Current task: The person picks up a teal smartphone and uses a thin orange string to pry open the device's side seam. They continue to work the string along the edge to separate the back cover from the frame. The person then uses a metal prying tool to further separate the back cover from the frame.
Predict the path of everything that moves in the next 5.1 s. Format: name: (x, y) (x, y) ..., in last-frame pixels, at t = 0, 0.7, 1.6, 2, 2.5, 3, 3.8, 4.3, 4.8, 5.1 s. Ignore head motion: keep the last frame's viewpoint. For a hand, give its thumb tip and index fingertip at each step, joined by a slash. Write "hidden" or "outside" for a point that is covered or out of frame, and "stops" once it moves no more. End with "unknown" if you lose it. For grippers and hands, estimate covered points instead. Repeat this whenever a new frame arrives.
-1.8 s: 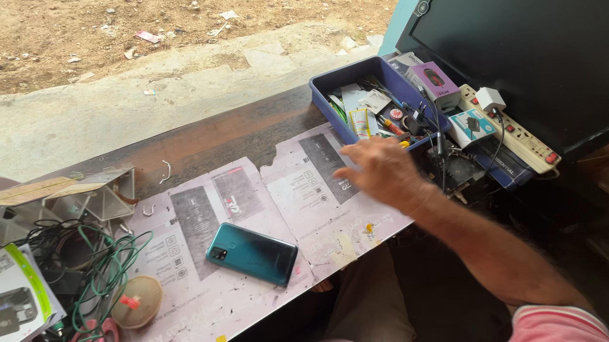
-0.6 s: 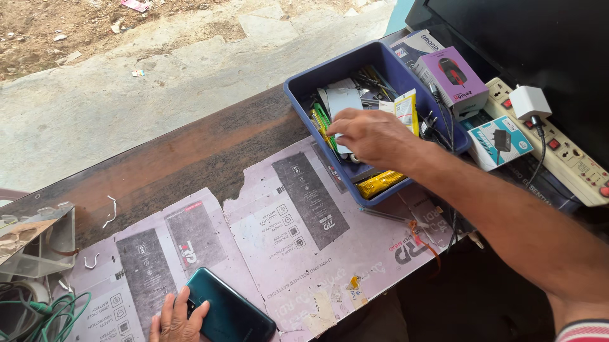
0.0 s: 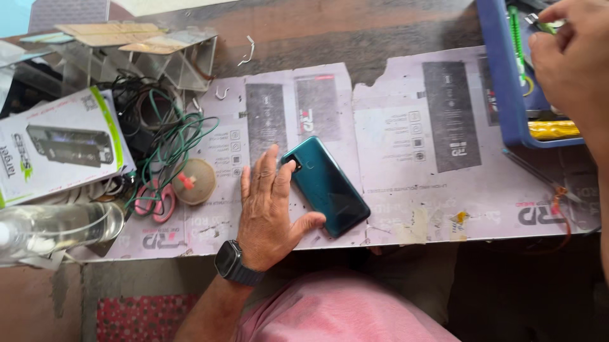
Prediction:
teal smartphone: (326, 186) (326, 177) (354, 171) (360, 173) (365, 191) (368, 192) (303, 165) (301, 161) stops
left hand: (319, 215)/(289, 162) (286, 189)/(278, 172) (316, 151)/(325, 120) (340, 159)/(329, 125) (322, 161)/(336, 139) (325, 166)/(336, 142) (250, 134)/(316, 136) (236, 120)/(304, 132) stops
right hand: (516, 53)/(526, 34) (317, 212)/(345, 161) (368, 159)/(348, 158) (371, 188)/(330, 171) (369, 168)/(342, 180) (363, 172)/(337, 185) (329, 216)/(324, 190) (326, 203)/(317, 181) stops

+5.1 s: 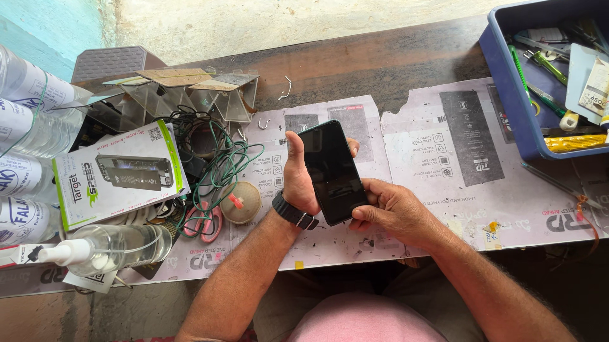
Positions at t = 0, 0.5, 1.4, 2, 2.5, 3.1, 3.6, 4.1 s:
teal smartphone: (333, 172) (333, 172) (338, 178) (339, 176) (340, 173) (349, 171) (360, 165) (361, 163)
left hand: (281, 135)/(341, 147) (283, 133)/(342, 142) (291, 136)/(351, 150) (292, 134)/(355, 150) (293, 132)/(354, 147) (311, 144)/(337, 137) (297, 270)/(279, 251) (284, 281)/(280, 277)
right hand: (355, 211)/(344, 193) (353, 212)/(345, 194) (351, 222)/(348, 205) (352, 222)/(350, 206) (353, 220)/(350, 203) (362, 198)/(353, 188) (374, 191)/(369, 168) (366, 196)/(376, 156)

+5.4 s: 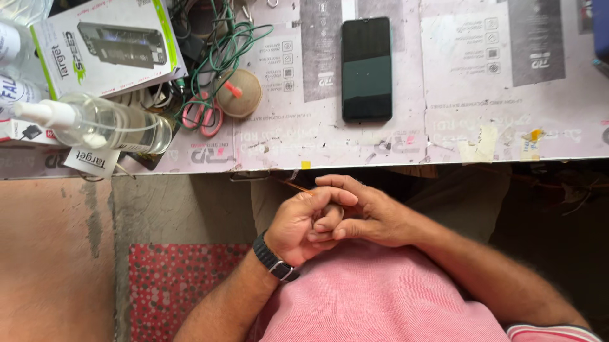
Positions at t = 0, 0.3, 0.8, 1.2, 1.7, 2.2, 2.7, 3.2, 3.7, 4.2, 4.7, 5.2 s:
teal smartphone: (366, 69) (366, 69) (366, 69) (366, 69) (366, 69) (383, 88) (382, 88) (398, 109) (390, 123) stops
thin orange string with metal pin: (297, 187) (355, 194) (388, 172) (425, 147) (439, 125) (433, 138) (444, 135) (445, 127) (437, 137) (431, 141) (428, 144) (427, 143)
left hand: (322, 187)/(347, 198) (287, 181)/(316, 184) (336, 205)/(342, 220) (399, 200)/(391, 178) (439, 126)/(423, 117) (416, 100)/(356, 43) (400, 85)/(392, 68) (418, 97)/(429, 64) (420, 136)/(407, 62) (415, 134)/(400, 66) stops
right hand: (335, 230)/(323, 189) (410, 196)/(397, 207) outside/(553, 124) (498, 128)/(485, 121) (457, 136)/(450, 131) (468, 75)/(462, 79) (495, 73)/(492, 73) (493, 60)/(491, 52) (446, 81)/(459, 74) (431, 90)/(442, 82) stops

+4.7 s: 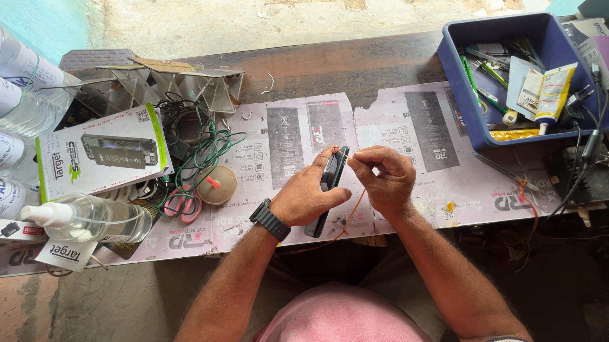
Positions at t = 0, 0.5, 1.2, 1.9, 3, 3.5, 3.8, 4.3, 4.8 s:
teal smartphone: (327, 190) (326, 190) (326, 191) (327, 190) (325, 189) (325, 190) (325, 189) (321, 186) (306, 179)
left hand: (344, 196)/(328, 148) (345, 195)/(327, 147) (344, 196)/(326, 148) (345, 195)/(326, 147) (343, 195)/(323, 146) (342, 195)/(323, 146) (342, 195)/(326, 148) (335, 187)/(324, 147) (308, 170)/(316, 151)
right hand: (351, 162)/(357, 159) (350, 161)/(356, 159) (349, 161)/(356, 159) (347, 164)/(354, 162) (346, 163)/(351, 161) (345, 163)/(350, 161) (350, 161)/(355, 159) (380, 148)/(383, 142) (388, 150)/(388, 144)

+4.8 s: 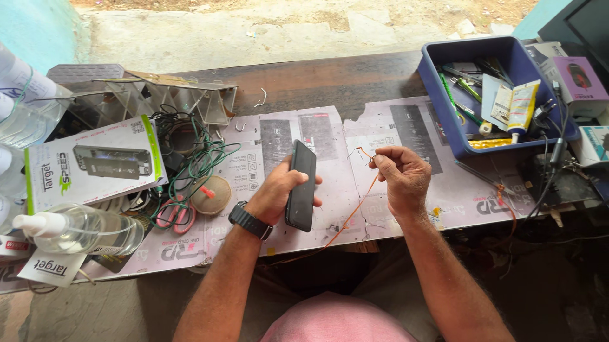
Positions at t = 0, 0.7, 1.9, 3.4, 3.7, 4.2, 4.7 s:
teal smartphone: (301, 185) (327, 165) (344, 155) (348, 154) stops
left hand: (302, 176)/(309, 159) (319, 161)/(326, 149) (317, 133)/(311, 117) (317, 130)/(318, 136) (314, 131)/(315, 136) (319, 130)/(317, 135) (313, 130)/(312, 134)
right hand: (379, 158)/(378, 152) (365, 172)/(361, 157) (348, 151)/(343, 149) (353, 148)/(348, 147) stops

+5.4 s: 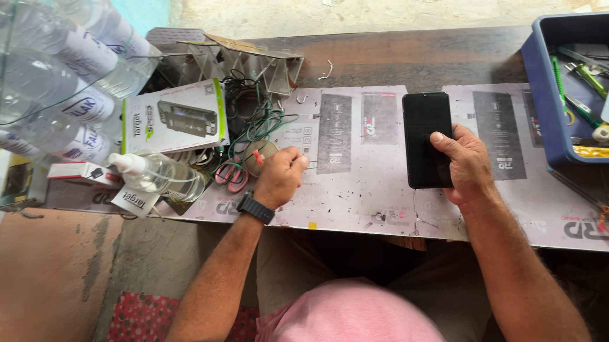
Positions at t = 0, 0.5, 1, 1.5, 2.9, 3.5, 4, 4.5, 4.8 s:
teal smartphone: (428, 140) (415, 153) (424, 163) (438, 153) (423, 165) (424, 164) (421, 165) (427, 160) (426, 161)
left hand: (303, 157)/(301, 166) (317, 162)/(311, 165) (394, 149)/(387, 111) (413, 127)/(407, 110) (407, 135)/(395, 121) (407, 138)/(397, 120) (405, 139)/(398, 118) (407, 146)/(396, 118) (411, 152)/(394, 121)
right hand: (437, 134)/(429, 127) (424, 144)/(414, 139) (456, 157)/(411, 154) (438, 157)/(404, 120) (418, 159)/(400, 138) (421, 159)/(396, 138) (417, 157)/(395, 139) (427, 154)/(388, 136) (425, 151)/(385, 140)

